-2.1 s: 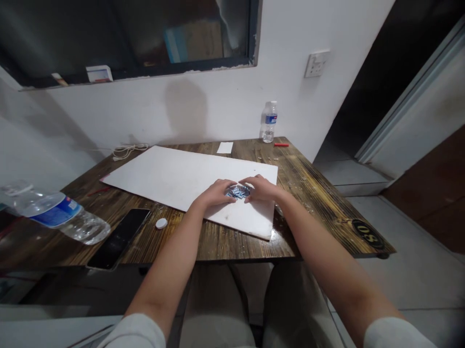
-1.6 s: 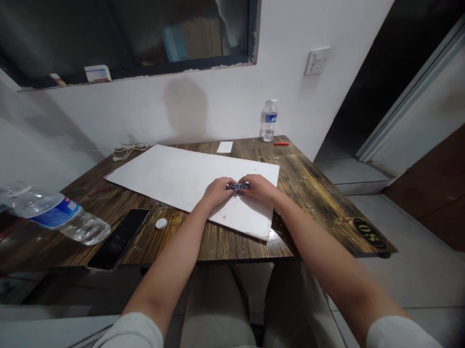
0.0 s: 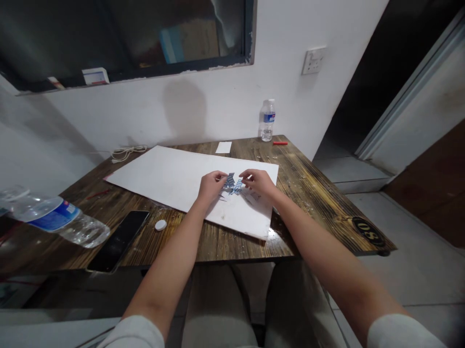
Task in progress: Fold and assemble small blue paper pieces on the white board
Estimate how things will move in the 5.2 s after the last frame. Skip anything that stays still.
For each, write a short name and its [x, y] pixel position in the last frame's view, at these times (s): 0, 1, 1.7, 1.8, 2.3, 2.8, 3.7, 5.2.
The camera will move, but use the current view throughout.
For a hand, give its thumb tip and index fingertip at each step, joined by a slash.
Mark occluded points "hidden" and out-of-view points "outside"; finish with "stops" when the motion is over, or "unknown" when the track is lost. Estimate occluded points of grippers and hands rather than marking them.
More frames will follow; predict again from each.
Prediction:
left hand: [228, 178]/[228, 177] [226, 176]/[224, 167] [237, 183]/[237, 177] [239, 185]/[240, 179] [238, 184]/[237, 181] [235, 180]/[232, 180] [238, 181]/[236, 179] [227, 189]/[230, 181]
right hand: [242, 181]/[238, 178] [243, 179]/[245, 167] [238, 183]/[240, 175] [237, 184]/[239, 175] [235, 182]/[239, 183] [236, 179]/[240, 179] [236, 179]/[239, 174] [243, 189]/[238, 183]

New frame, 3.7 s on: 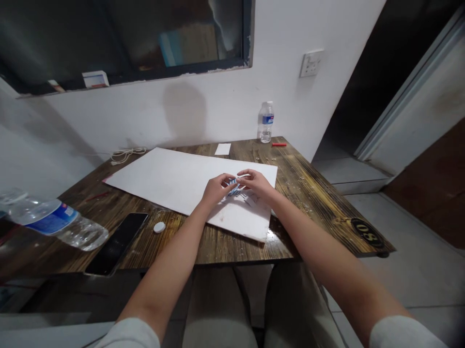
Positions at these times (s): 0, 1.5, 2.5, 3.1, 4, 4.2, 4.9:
blue-and-white patterned paper pieces: [234, 187] [231, 186] [233, 187] [231, 182] [228, 187] [227, 187] [229, 195]
left hand: [237, 183]/[235, 180] [226, 191]/[229, 183] [231, 191]/[232, 191] [226, 178]/[227, 178] [220, 173]/[218, 170] [219, 171]/[218, 168] [215, 168]/[215, 163]
right hand: [235, 180]/[238, 176] [242, 191]/[237, 185] [239, 192]/[233, 185] [240, 177]/[241, 170] [240, 173]/[241, 164] [242, 170]/[242, 163] [243, 169]/[242, 164]

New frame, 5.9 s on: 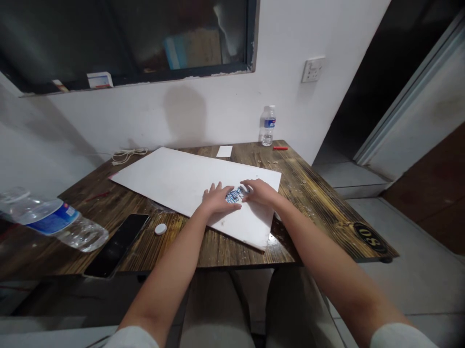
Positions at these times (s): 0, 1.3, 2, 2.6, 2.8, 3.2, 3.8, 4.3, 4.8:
blue-and-white patterned paper pieces: [235, 195] [235, 188] [228, 196] [225, 198] [226, 197] [229, 195] [242, 190] [242, 197] [244, 196]
left hand: [240, 204]/[232, 189] [234, 195]/[235, 188] [226, 177]/[228, 174] [220, 175]/[223, 173] [220, 175]/[223, 174] [219, 175]/[222, 174] [225, 185]/[219, 184] [220, 168]/[231, 170] [187, 170]/[202, 167]
right hand: [243, 200]/[239, 183] [243, 180]/[244, 182] [231, 201]/[241, 165] [227, 205]/[223, 194] [229, 202]/[224, 194] [235, 193]/[234, 194] [241, 175]/[241, 173] [254, 165]/[237, 170] [219, 226]/[208, 216]

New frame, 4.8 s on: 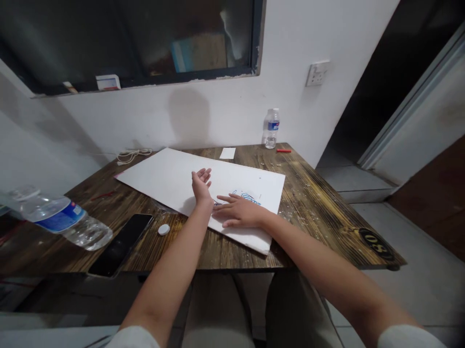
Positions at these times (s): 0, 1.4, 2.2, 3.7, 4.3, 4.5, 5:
blue-and-white patterned paper pieces: [247, 198] [242, 195] [236, 195] stops
left hand: [191, 171]/[206, 168] [242, 200]/[239, 186] [229, 190]/[232, 183] [238, 195]/[233, 188] [238, 199]/[233, 187] [240, 197]/[237, 188] [240, 197]/[234, 185]
right hand: [223, 227]/[211, 217] [253, 175]/[247, 180] [240, 194]/[238, 188] [240, 194]/[239, 188] [238, 197]/[244, 182] stops

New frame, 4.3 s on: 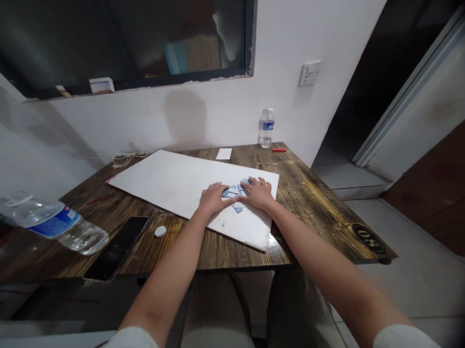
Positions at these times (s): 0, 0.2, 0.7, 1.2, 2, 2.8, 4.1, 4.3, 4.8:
left hand: [235, 200]/[229, 187] [236, 197]/[233, 189] [237, 197]/[230, 185] [236, 197]/[229, 192] [222, 192]/[225, 190] [231, 195]/[228, 182] [218, 190]/[221, 190] [223, 191]/[224, 189] [218, 192]/[223, 193]
right hand: [234, 197]/[240, 183] [235, 195]/[238, 185] [236, 195]/[240, 183] [235, 195]/[238, 185] [236, 196]/[229, 189] [233, 199]/[232, 190] [235, 198]/[231, 191] [234, 199]/[232, 190] [235, 197]/[235, 190]

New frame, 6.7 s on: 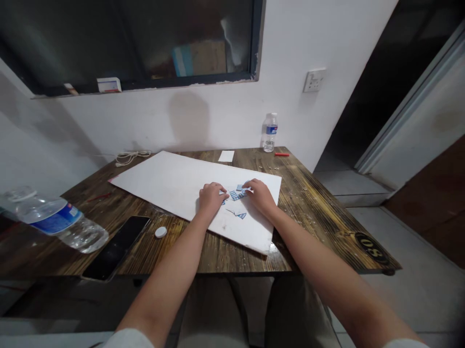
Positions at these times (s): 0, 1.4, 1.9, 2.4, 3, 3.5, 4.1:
left hand: [227, 196]/[226, 194] [219, 180]/[203, 186] [213, 175]/[202, 185] [206, 169]/[211, 183] [210, 173]/[209, 164] [191, 174]/[212, 168] [189, 180]/[203, 178]
right hand: [248, 190]/[241, 189] [249, 184]/[261, 189] [243, 186]/[254, 199] [239, 191]/[245, 195] [239, 195]/[232, 190] [233, 210]/[233, 200] [233, 204]/[226, 202]

